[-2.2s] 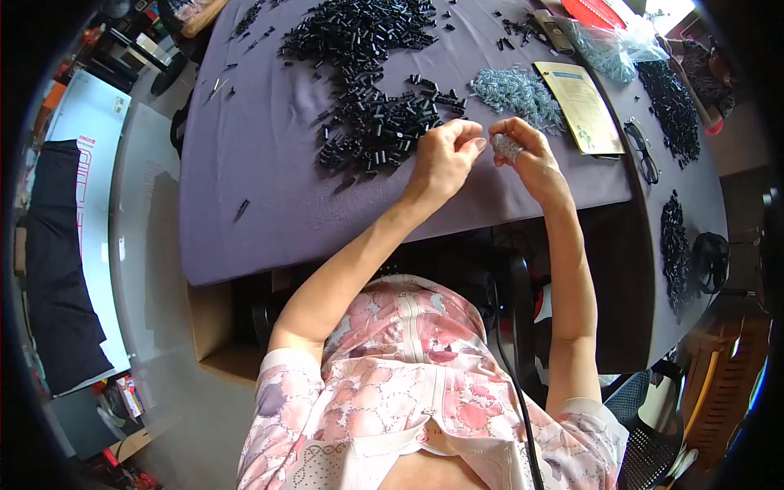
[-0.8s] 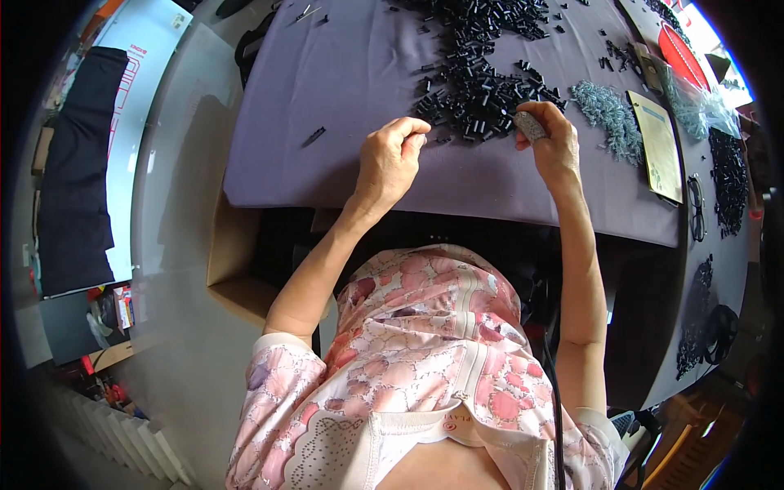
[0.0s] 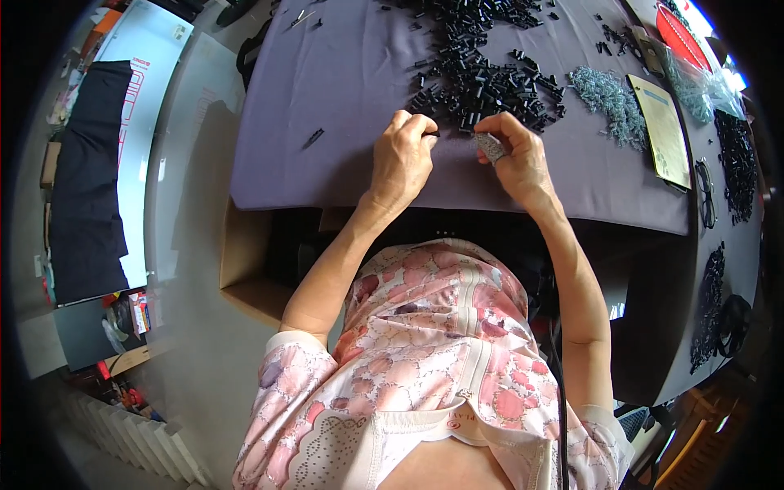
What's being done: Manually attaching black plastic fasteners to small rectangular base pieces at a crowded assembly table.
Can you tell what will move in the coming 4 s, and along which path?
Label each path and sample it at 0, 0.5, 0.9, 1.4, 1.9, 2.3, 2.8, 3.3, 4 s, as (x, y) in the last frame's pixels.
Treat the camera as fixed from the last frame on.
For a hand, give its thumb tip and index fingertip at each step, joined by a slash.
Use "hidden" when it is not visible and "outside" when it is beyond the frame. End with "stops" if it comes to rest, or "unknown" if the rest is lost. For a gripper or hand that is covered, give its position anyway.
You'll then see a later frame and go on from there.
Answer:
black plastic clip piece: (434, 134) (445, 136) (455, 148) (447, 148) (449, 142) (446, 141) (449, 141) (455, 146) (455, 152)
small metal spring: (473, 131) (457, 137) (460, 145) hidden hidden hidden hidden hidden hidden
black plastic clip piece: hidden hidden hidden hidden hidden hidden (463, 123) (462, 138) (459, 149)
left hand: (431, 134)/(430, 125) (446, 144)/(446, 122) (452, 158)/(451, 147) (448, 153)/(447, 144) (450, 148)/(446, 141) (448, 148)/(445, 134) (449, 150)/(448, 136) (454, 154)/(454, 143) (456, 157)/(457, 146)
right hand: (488, 146)/(480, 129) (481, 159)/(468, 133) (478, 158)/(468, 136) (471, 160)/(454, 144) (477, 133)/(465, 126) (465, 140)/(457, 133) (477, 142)/(466, 119) (477, 146)/(463, 128) (486, 156)/(460, 138)

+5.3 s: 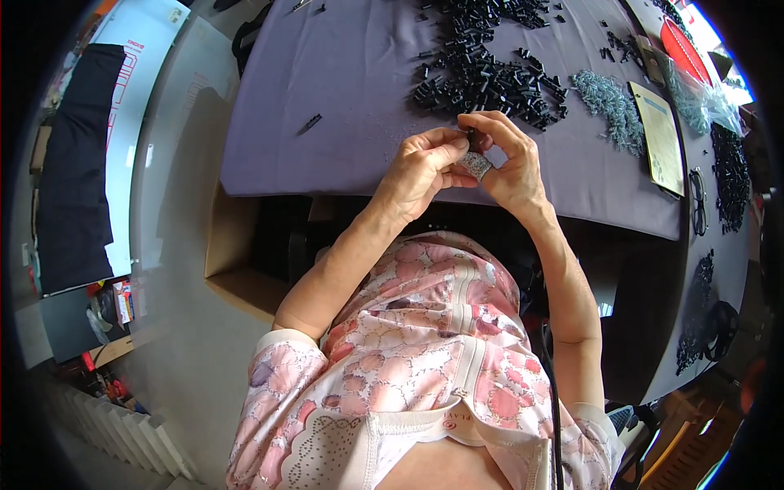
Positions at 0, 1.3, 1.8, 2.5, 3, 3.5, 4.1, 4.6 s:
black plastic clip piece: (470, 137) hidden hidden (320, 121) (312, 114) (301, 125) stops
small metal spring: hidden hidden hidden hidden hidden hidden (505, 96) (457, 127)
left hand: (462, 138)/(473, 137) (455, 136)/(465, 138) (446, 129)/(457, 130) (325, 127)/(318, 124) (321, 116)/(311, 109) (387, 77)/(382, 74) (427, 75)/(423, 68) (448, 141)/(448, 131)
right hand: (471, 156)/(463, 118) (467, 154)/(458, 125) (463, 157)/(459, 106) (610, 138)/(603, 126) (608, 142)/(600, 126) (587, 124)/(583, 105) (512, 110)/(506, 88) (480, 140)/(465, 109)

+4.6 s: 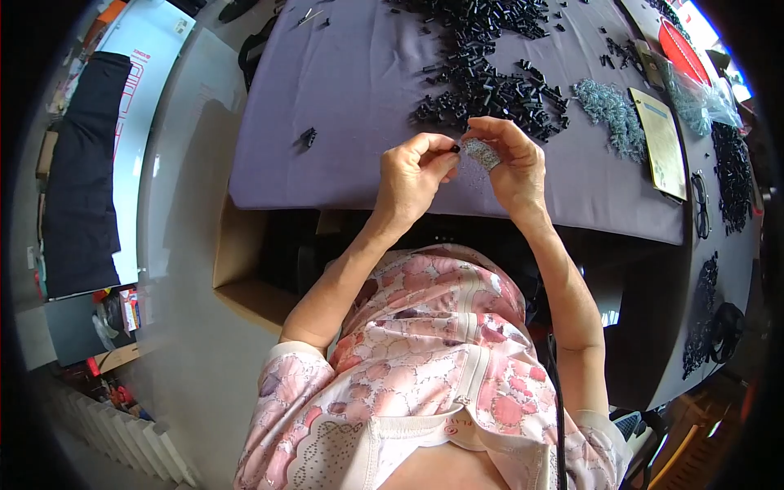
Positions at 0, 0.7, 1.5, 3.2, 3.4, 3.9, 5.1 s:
small metal spring: (462, 141) (441, 139) hidden hidden hidden hidden hidden
right hand: (485, 154)/(469, 123) (488, 150)/(473, 123) (469, 120)/(454, 110) (466, 118)/(470, 115) (500, 125)/(492, 111) (520, 177)/(502, 153) (445, 253)/(450, 249)

